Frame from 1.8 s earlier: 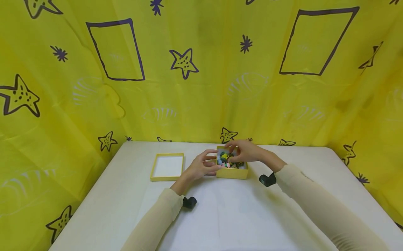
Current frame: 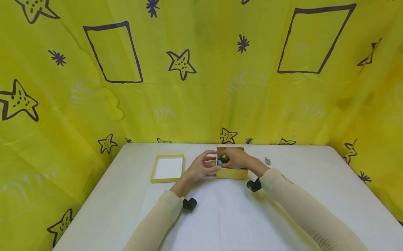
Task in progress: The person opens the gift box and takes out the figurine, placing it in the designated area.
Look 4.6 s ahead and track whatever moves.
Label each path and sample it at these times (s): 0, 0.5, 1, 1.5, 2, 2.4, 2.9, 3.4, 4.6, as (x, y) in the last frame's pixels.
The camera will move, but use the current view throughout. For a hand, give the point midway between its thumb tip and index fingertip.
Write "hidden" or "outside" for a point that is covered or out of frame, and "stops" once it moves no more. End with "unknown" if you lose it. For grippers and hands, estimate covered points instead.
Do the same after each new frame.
light blue figurine: (220, 162) (219, 162) (220, 162) (220, 160) (223, 157) (226, 153) (233, 148) (242, 145) (267, 151)
right hand: (222, 164) (222, 165) (222, 165) (223, 163) (226, 160) (230, 156) (237, 151) (245, 147) (271, 153)

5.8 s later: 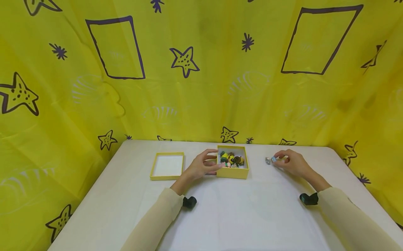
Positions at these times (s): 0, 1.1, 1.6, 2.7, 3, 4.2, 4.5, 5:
right hand: (277, 162) (277, 162) (277, 161) (274, 152) (269, 151) (250, 149) (244, 150) (235, 155)

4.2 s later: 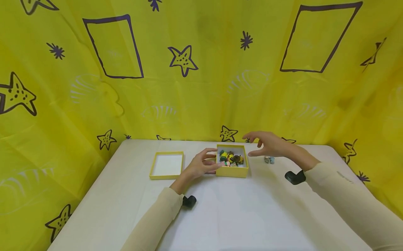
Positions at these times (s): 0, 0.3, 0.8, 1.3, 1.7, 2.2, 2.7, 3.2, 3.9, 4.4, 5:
right hand: (249, 148) (243, 149) (235, 154) (227, 159) (226, 161) (227, 164) (226, 166) (226, 166) (226, 166) (226, 166) (228, 164)

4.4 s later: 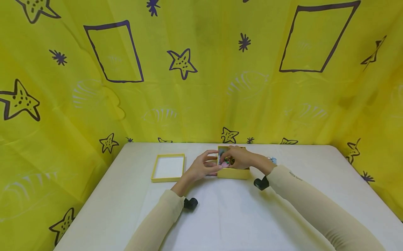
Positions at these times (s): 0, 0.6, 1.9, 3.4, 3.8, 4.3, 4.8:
pink and teal figurine: (225, 165) (227, 163) (236, 153) (260, 160) (264, 166) (265, 168) (264, 170)
right hand: (227, 167) (229, 165) (240, 154) (264, 162) (268, 167) (269, 169) (268, 171)

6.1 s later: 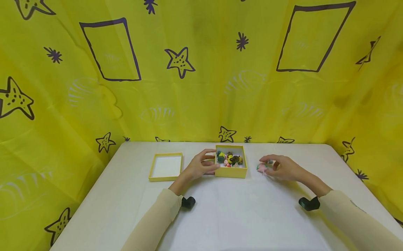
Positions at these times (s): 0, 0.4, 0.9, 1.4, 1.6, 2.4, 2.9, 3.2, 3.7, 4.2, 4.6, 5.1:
right hand: (267, 168) (266, 167) (267, 163) (266, 161) (264, 160) (251, 152) (242, 153) (239, 155) (237, 162) (235, 165) stops

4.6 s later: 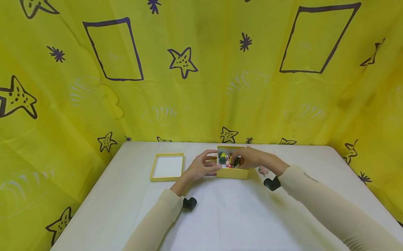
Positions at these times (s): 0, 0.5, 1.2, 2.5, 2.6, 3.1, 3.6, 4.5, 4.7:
small grey figurine: hidden (231, 156) (231, 155) (236, 154) (236, 153) (237, 153) (240, 152) (256, 153) (262, 155)
right hand: (238, 168) (239, 169) (239, 169) (239, 156) (240, 155) (241, 154) (244, 153) (264, 155) (270, 157)

